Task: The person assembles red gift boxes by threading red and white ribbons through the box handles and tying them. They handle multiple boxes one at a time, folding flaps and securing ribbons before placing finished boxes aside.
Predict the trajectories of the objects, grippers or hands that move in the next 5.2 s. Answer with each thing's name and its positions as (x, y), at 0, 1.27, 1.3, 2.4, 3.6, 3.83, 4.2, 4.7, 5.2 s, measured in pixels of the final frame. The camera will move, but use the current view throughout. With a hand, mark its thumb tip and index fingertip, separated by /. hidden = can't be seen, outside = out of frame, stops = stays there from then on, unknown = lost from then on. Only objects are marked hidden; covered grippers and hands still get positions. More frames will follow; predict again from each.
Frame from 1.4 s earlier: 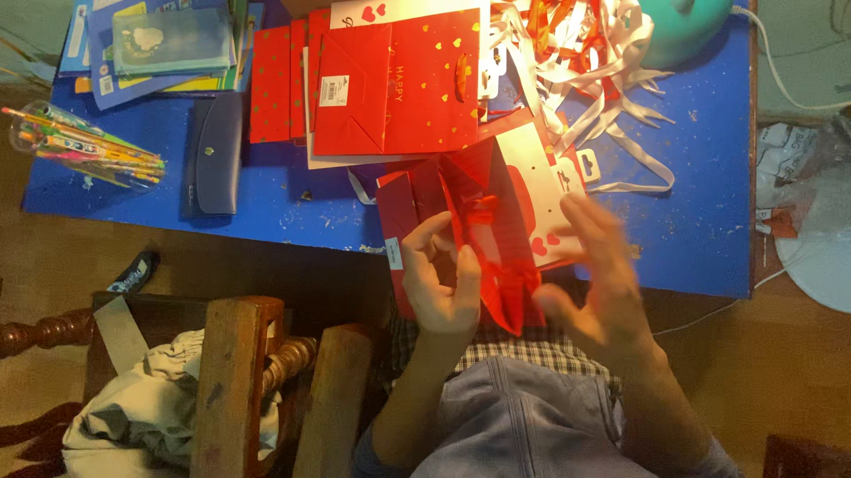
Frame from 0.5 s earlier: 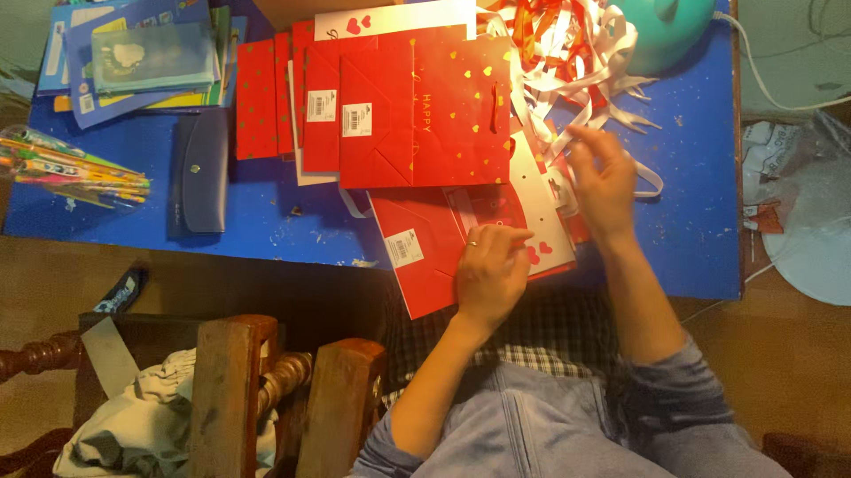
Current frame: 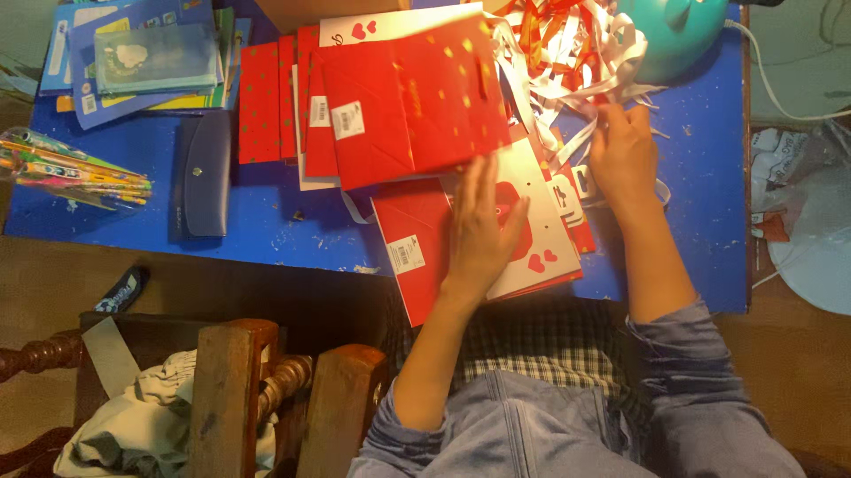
white and red 'Packed with Love' gift bag: (472, 232) (472, 232) (472, 232) (472, 232) (469, 264) (465, 262) (460, 262) (451, 251) (448, 253)
red ribbon: (602, 106) (563, 238) (555, 238) (633, 277) (675, 331) (675, 331) (675, 331) (675, 331) hidden
white ribbon: (662, 190) (662, 190) (662, 190) (662, 190) (662, 190) (662, 190) (662, 190) (662, 190) (636, 202)
left hand: (526, 200)/(498, 158) (551, 263)/(574, 254) (550, 262)/(572, 253) (482, 250)/(508, 229) (537, 278)/(514, 241) (528, 271)/(514, 251) (508, 267)/(498, 257) (491, 250)/(482, 238) (493, 253)/(486, 240)
right hand: (595, 122)/(598, 102) (555, 283)/(554, 273) (553, 286)/(555, 276) (704, 240)/(699, 231) (601, 225)/(595, 222) (560, 247)/(554, 241) (626, 217)/(624, 218) (614, 182)/(616, 175) (593, 220)/(599, 210)

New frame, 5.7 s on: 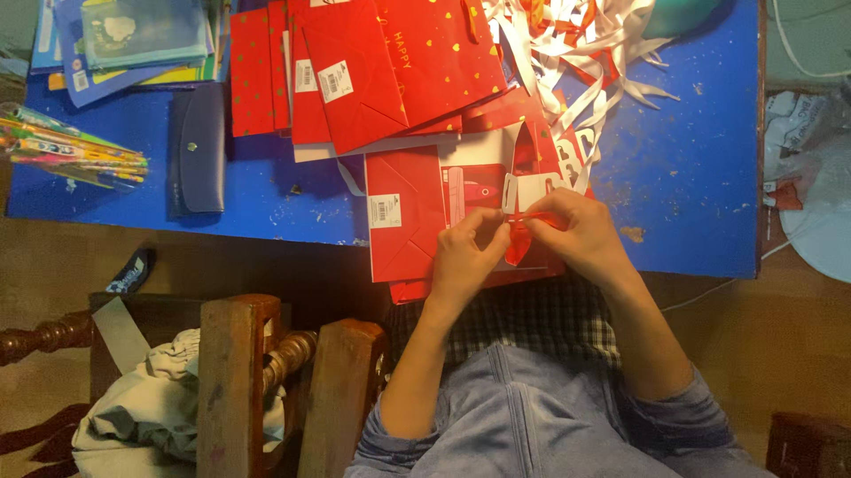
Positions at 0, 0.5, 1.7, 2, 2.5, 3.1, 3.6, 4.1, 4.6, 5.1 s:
white and red 'Packed with Love' gift bag: (455, 210) (457, 207) (456, 204) (455, 204) (456, 203) (457, 202) (456, 202) (475, 202) (466, 199) (465, 198)
white ribbon: (585, 179) (590, 176) (602, 174) (607, 175) (507, 221) (490, 220) (448, 226) (414, 231) (494, 205) (492, 260)
left hand: (507, 226)/(502, 215) (505, 224)/(508, 209) (490, 208)/(485, 195) (519, 222)/(514, 216) (512, 228)/(506, 205) (490, 221)/(490, 214) (390, 230)/(389, 231) (345, 256)/(358, 243) (502, 243)/(498, 244) (510, 196)/(521, 190)
right hand: (530, 224)/(531, 215) (532, 221)/(534, 215) (548, 209)/(543, 204) (532, 229)/(531, 212) (535, 225)/(534, 207) (539, 223)/(534, 206) (539, 220)/(538, 203) (552, 203)/(553, 186) (543, 198)/(546, 178) (531, 216)/(539, 184)

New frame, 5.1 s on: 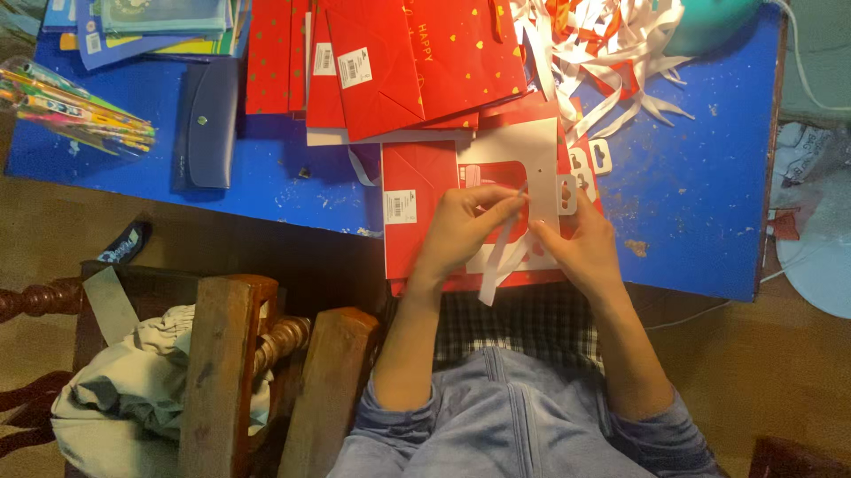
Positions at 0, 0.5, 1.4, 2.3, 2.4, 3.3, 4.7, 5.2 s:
white ribbon: (495, 263) (497, 260) (503, 257) (504, 240) (505, 240) (505, 220) (512, 191) (528, 202)
left hand: (519, 200)/(530, 196) (522, 180)/(522, 167) (532, 176)/(531, 160) (527, 198)/(519, 155) (522, 194)/(517, 155) (512, 183)/(511, 158) (477, 173)/(494, 151) (523, 182)/(522, 155)
right hand: (536, 223)/(547, 192) (545, 213)/(551, 182) (538, 216)/(551, 183) (544, 177)/(550, 170) (547, 177)/(552, 170) (553, 181)/(550, 165) (558, 174)/(569, 164) (575, 166)/(571, 161)

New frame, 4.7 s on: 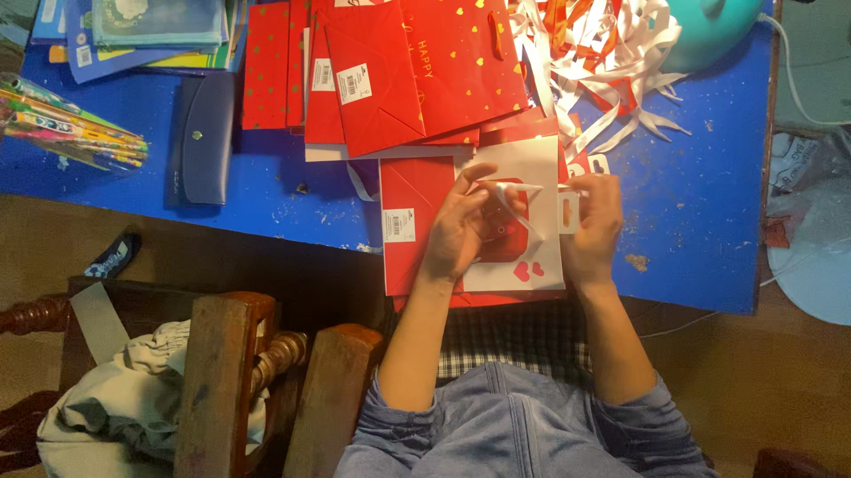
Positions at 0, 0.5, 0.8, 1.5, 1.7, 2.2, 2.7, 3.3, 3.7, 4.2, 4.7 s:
white and red 'Packed with Love' gift bag: (469, 218) (471, 220) (473, 224) (482, 251) (483, 262) (461, 275) (484, 290) (464, 236) (463, 240) stops
white ribbon: (512, 210) (528, 220) (577, 193) (549, 247) (544, 248) hidden hidden hidden hidden hidden hidden
white ribbon: hidden hidden hidden hidden hidden hidden hidden (621, 152) (628, 151) (631, 125) (585, 206)
left hand: (477, 192)/(493, 170) (523, 200)/(521, 173) (573, 256)/(544, 188) (526, 289)/(538, 234) (511, 287)/(519, 232) (517, 312)/(535, 264) (535, 347)/(543, 324) (578, 265)/(546, 205) (544, 268)/(534, 231) (526, 261)/(522, 240) (512, 266)/(512, 242)
right hand: (558, 193)/(569, 182) (575, 184)/(571, 178) (618, 188)/(610, 185) (510, 311)/(496, 304) (539, 322)/(533, 301) (561, 274)/(580, 208) (600, 253)/(588, 239) (559, 281)/(553, 282) (624, 160)/(625, 145) (623, 162)/(624, 157) (539, 267)/(541, 262)

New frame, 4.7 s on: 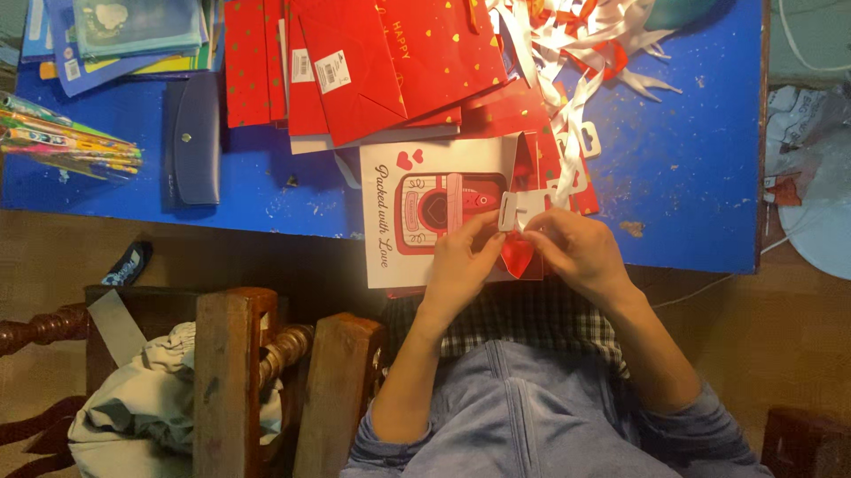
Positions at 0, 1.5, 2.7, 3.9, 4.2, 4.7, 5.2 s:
white ribbon: (569, 166) (500, 225) (481, 215) (446, 247) (494, 265) stops
left hand: (502, 235)/(502, 211) (505, 233)/(490, 200) (487, 224)/(469, 191) (384, 219)/(333, 182) (506, 202)/(511, 184) (520, 197)/(522, 183) (524, 187)/(526, 180)
right hand: (530, 235)/(532, 230) (538, 242)/(534, 229) (544, 232)/(529, 212) (546, 232)/(551, 222) (546, 233)/(552, 223) (544, 233)/(546, 218) (543, 233)/(545, 219)

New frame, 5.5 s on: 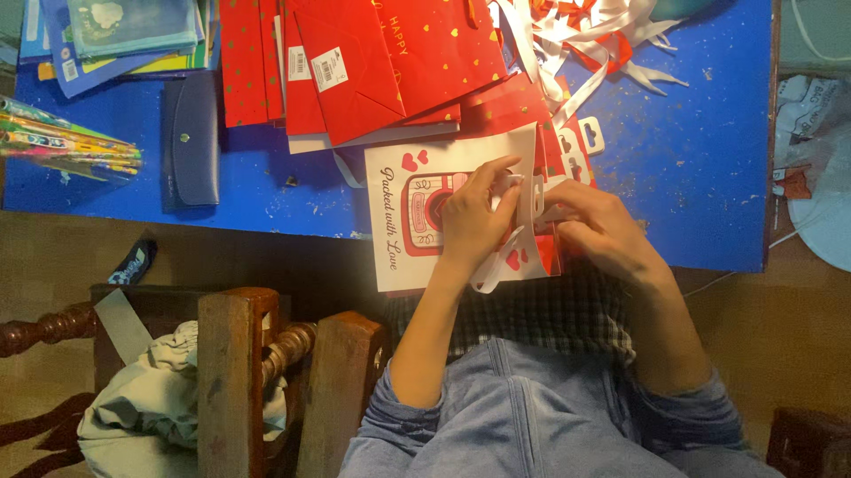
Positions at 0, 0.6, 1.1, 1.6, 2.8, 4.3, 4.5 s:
white ribbon: (492, 266) (492, 264) (495, 261) (499, 245) (495, 202) (539, 192) (534, 192)
left hand: (519, 187)/(514, 158) (514, 192)/(507, 152) (506, 196)/(504, 153) (499, 191)/(496, 149) (478, 186)/(480, 149) (513, 217)/(505, 166) (506, 235)/(503, 178)
right hand: (562, 226)/(537, 206) (536, 189)/(541, 172) (550, 190)/(546, 165) (551, 186)/(551, 166) (570, 168)/(571, 165) (547, 211)/(527, 212) (521, 241)/(517, 233)

